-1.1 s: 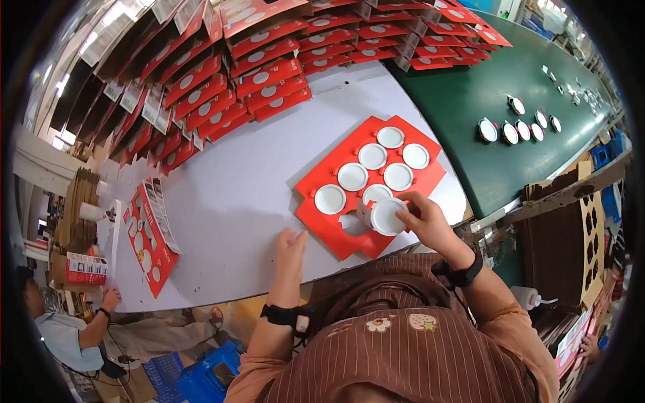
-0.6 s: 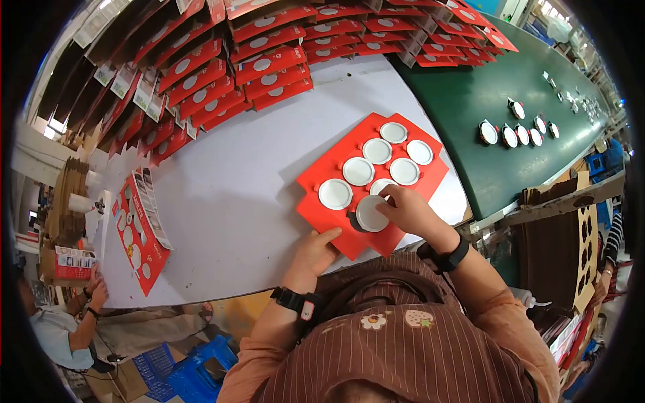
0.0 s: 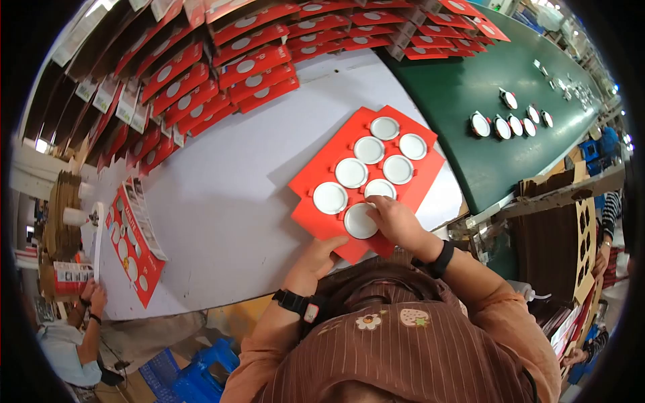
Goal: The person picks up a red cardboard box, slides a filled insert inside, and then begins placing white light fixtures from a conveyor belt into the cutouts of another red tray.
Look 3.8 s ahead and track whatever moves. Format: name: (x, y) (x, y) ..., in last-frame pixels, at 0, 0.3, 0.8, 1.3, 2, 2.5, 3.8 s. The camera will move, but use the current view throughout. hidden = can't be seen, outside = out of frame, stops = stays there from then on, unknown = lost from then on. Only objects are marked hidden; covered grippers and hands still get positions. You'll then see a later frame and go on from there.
red cardboard tray with cutouts: (367, 181) (372, 181) (387, 182) (400, 183) (375, 185) (361, 198) (370, 190)
white round light fixture: (361, 221) (363, 221) (367, 222) (370, 223) (391, 233) (391, 249) (389, 258)

